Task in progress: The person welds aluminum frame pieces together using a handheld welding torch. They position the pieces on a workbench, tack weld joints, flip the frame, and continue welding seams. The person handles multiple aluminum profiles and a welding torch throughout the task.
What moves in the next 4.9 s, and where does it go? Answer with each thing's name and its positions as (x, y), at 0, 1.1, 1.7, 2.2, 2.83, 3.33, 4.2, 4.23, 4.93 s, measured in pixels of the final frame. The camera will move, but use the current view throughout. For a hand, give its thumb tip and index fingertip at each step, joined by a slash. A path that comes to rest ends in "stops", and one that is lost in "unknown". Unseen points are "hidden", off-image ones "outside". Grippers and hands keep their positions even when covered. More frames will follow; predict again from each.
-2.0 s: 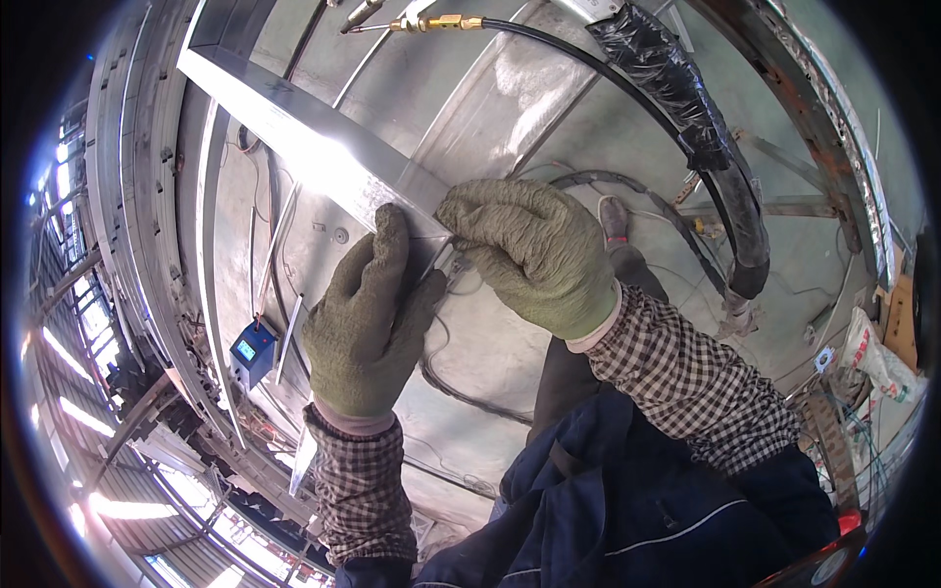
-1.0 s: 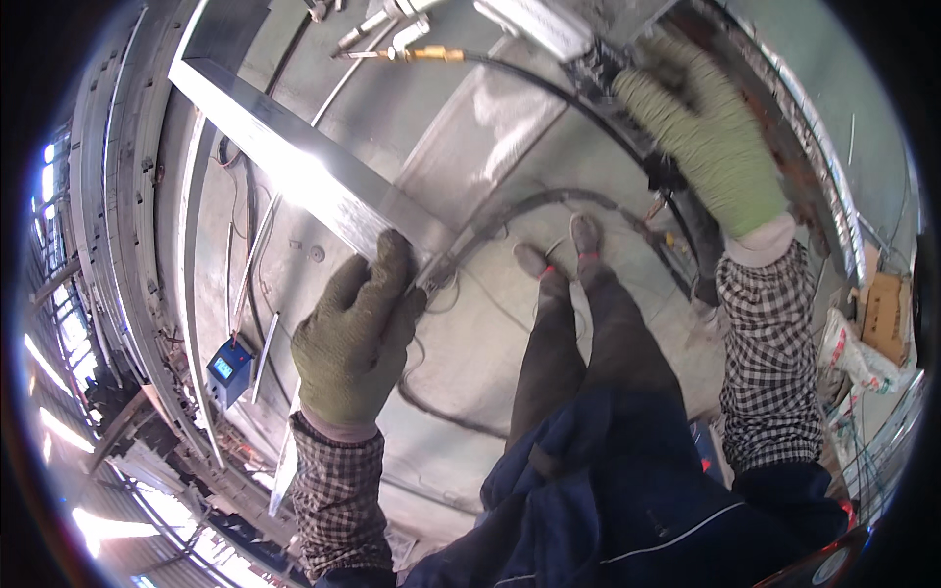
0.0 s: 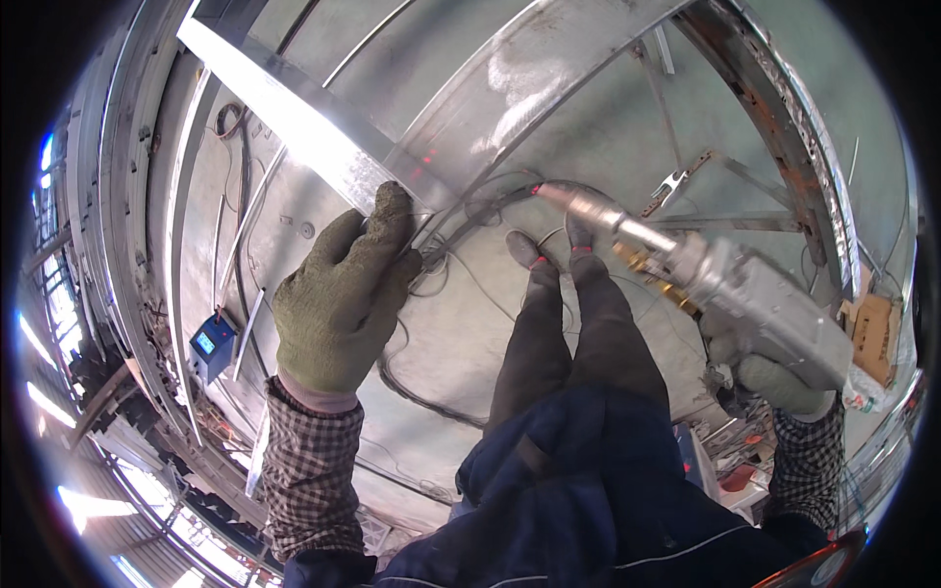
handheld welding torch: (735, 294) (670, 328) stops
left hand: (410, 261)/(406, 201) (407, 268)/(399, 205) (412, 267)/(400, 198) (412, 266)/(403, 204) (412, 270)/(400, 203) (411, 268)/(400, 202) (405, 273)/(396, 207) (407, 272)/(396, 205) (391, 274)/(392, 211)
right hand: (737, 378)/(724, 297) (691, 321)/(640, 329) (685, 320)/(634, 326) (698, 303)/(638, 312) (692, 324)/(634, 326) (685, 322)/(637, 332) (686, 324)/(647, 297) (686, 322)/(642, 303) (687, 311)/(638, 319)

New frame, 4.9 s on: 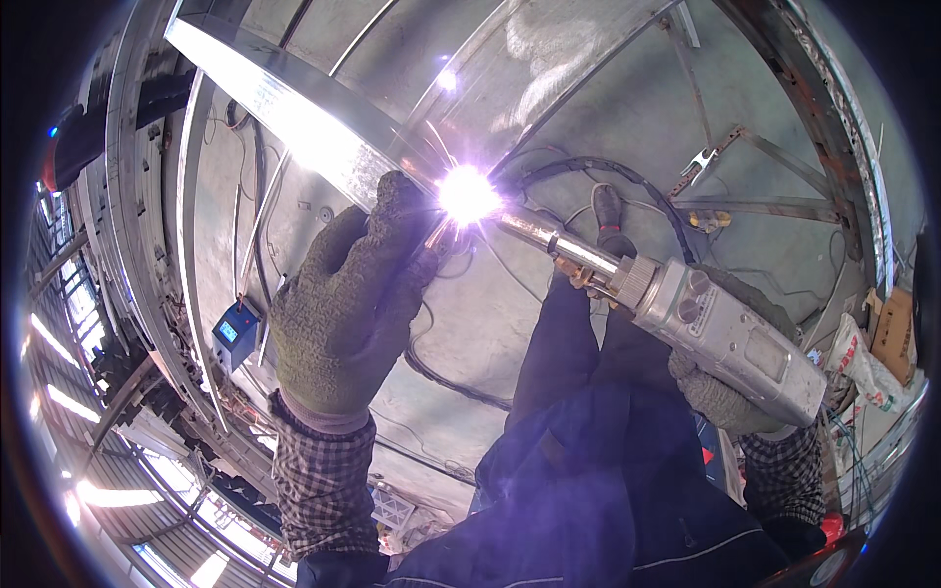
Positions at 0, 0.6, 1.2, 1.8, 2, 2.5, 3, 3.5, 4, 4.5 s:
handheld welding torch: (706, 320) (708, 321) (711, 318) (708, 320) (708, 320) (706, 321) (708, 321) (728, 309) (714, 301) (737, 314)
left hand: (404, 268)/(401, 199) (425, 262)/(408, 188) (422, 267)/(409, 201) (424, 264)/(408, 191) (424, 264)/(408, 192) (418, 269)/(415, 201) (419, 263)/(414, 198) (415, 267)/(398, 196) (416, 274)/(340, 197) (413, 274)/(359, 230)
right hand: (725, 304)/(675, 313) (716, 309)/(663, 337) (719, 311)/(658, 302) (719, 331)/(668, 312) (721, 313)/(671, 345) (746, 295)/(678, 298) (749, 303)/(702, 290) (724, 302)/(677, 328) (703, 361)/(701, 267) (706, 378)/(712, 305)

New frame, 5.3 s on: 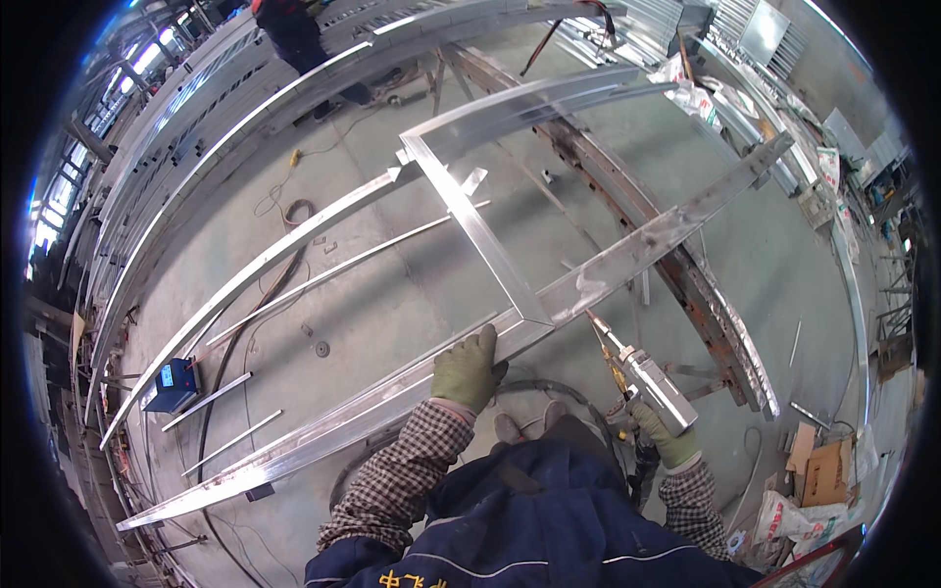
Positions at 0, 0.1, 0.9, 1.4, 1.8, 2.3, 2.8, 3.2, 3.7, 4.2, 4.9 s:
handheld welding torch: (651, 385) (652, 380) (604, 259) (604, 249) (609, 249) (607, 260) (602, 274) (604, 263) (608, 257) (612, 253) (556, 204)
long mitered aluminum tube: (522, 100) (522, 100) (522, 100) (522, 100) (512, 105) (518, 107) (534, 103) (534, 106) (530, 106) (526, 110) (528, 123)
left hand: (505, 364)/(487, 333) (508, 366)/(487, 333) (490, 317)/(470, 310) (441, 202)/(417, 202) (446, 146)/(402, 145) (435, 155)/(400, 152) (426, 157)/(409, 151) (430, 159)/(417, 153) (437, 157)/(423, 153) stops
right hand: (636, 412)/(637, 397) (636, 407)/(637, 395) (592, 276)/(591, 279) (593, 258)/(594, 268) (595, 262)/(600, 273) (594, 271)/(596, 278) (588, 277)/(588, 274) (587, 272)/(589, 275) (598, 286)/(600, 275) (626, 279)/(637, 258) (522, 131)/(506, 111)

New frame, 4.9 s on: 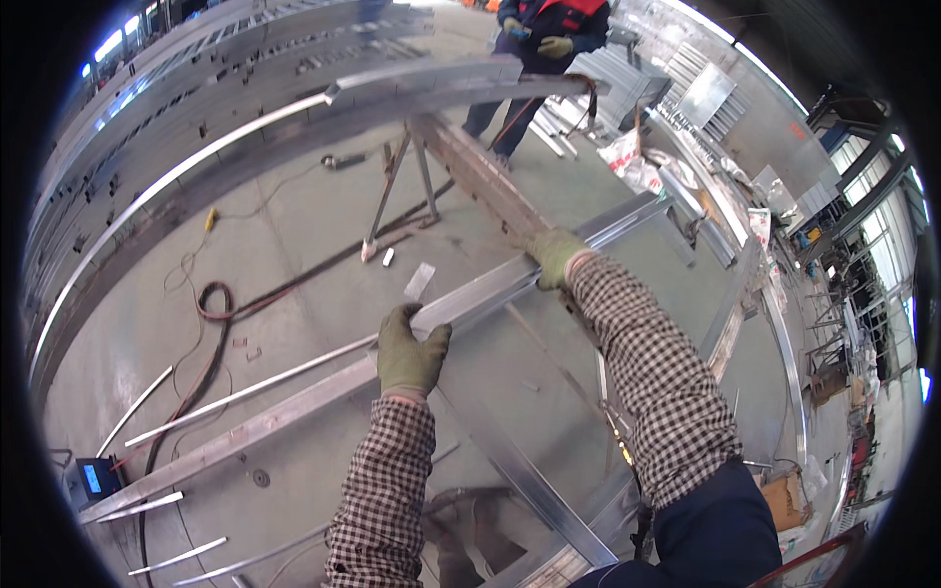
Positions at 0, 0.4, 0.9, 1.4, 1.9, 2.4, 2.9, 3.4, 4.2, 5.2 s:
long mitered aluminum tube: (541, 263) (538, 262) (534, 261) (534, 263) (532, 257) (527, 263) (533, 264) (523, 267) stops
left hand: (444, 327)/(416, 309) (441, 328)/(412, 308) (436, 327)/(407, 308) (433, 327)/(406, 310) (429, 327)/(402, 309) (430, 326)/(400, 309) (434, 324)/(402, 308) (443, 335)/(388, 309) (445, 337)/(397, 312) (419, 326)/(390, 316)
right hand: (541, 282)/(516, 244) (540, 279)/(528, 262) (540, 279)/(526, 262) (515, 297)/(490, 258) (506, 299)/(484, 261) (535, 288)/(520, 242) (519, 291)/(506, 255) (474, 318)/(454, 285) (477, 316)/(454, 281) (469, 312)/(463, 265)

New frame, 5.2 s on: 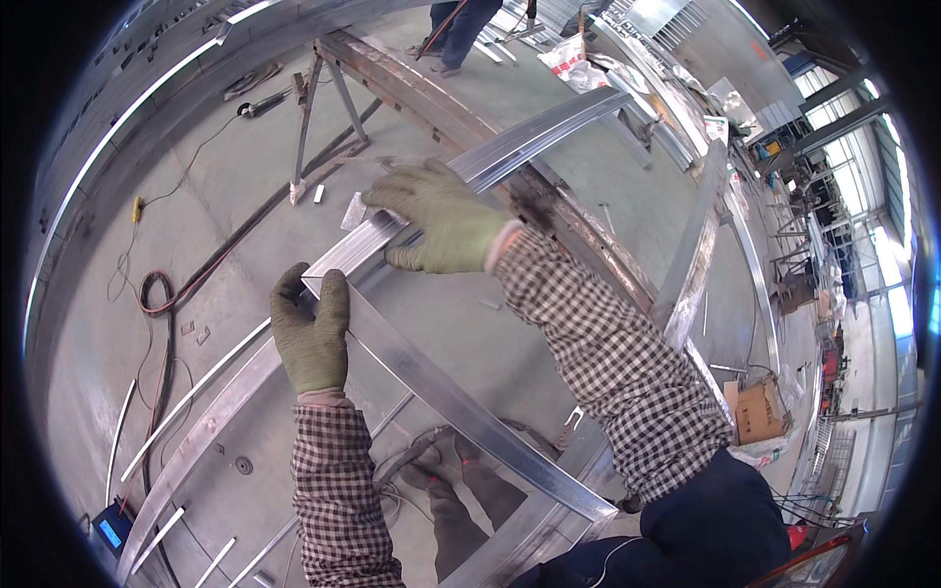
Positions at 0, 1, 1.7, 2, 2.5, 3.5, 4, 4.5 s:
long mitered aluminum tube: (460, 173) (464, 168) (454, 171) (451, 171) (463, 165) (441, 180) stops
left hand: (337, 275)/(305, 268) (313, 270)/(314, 253) (310, 274)/(315, 259) (310, 271)/(315, 257) (311, 272)/(315, 256) (342, 267)/(320, 251) (354, 273)/(317, 254) (329, 282)/(310, 258)
right hand: (398, 243)/(383, 187) (504, 164)/(472, 167) (496, 161)/(466, 163) (494, 164)/(469, 168) (483, 171)/(468, 124) (438, 227)/(406, 190) (436, 223)/(414, 188) (433, 217)/(407, 187)

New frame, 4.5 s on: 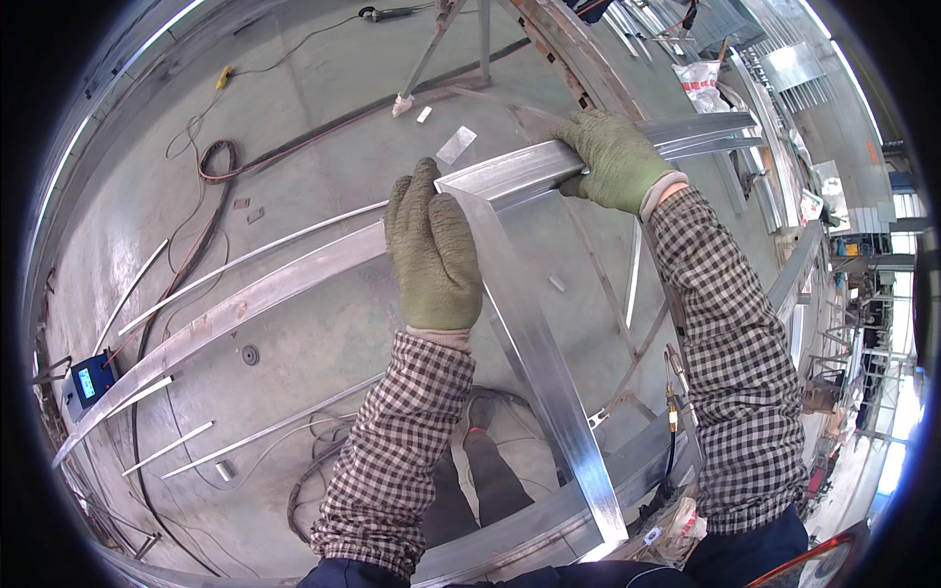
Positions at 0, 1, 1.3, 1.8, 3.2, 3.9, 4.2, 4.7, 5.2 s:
handheld welding torch: (679, 385) (679, 385) (679, 385) (679, 385) (792, 402) (625, 140) (609, 135) (635, 147) (647, 156)
long mitered aluminum tube: (600, 147) (605, 144) (608, 142) (611, 141) (608, 141) (579, 140) (553, 143) (554, 132) (570, 125)
left hand: (449, 202)/(430, 168) (464, 270)/(497, 206) (464, 266)/(498, 203) (450, 241)/(488, 189) (471, 245)/(497, 196) (498, 240)/(511, 194) (504, 231)/(520, 174) (499, 227)/(514, 169) (495, 226)/(506, 173)
right hand: (569, 179)/(553, 138) (568, 178)/(553, 142) (569, 177)/(552, 140) (597, 171)/(590, 110) (771, 416)/(762, 416) (643, 219)/(643, 167) (642, 215)/(641, 181) (654, 207)/(663, 203) (663, 228)/(663, 203)

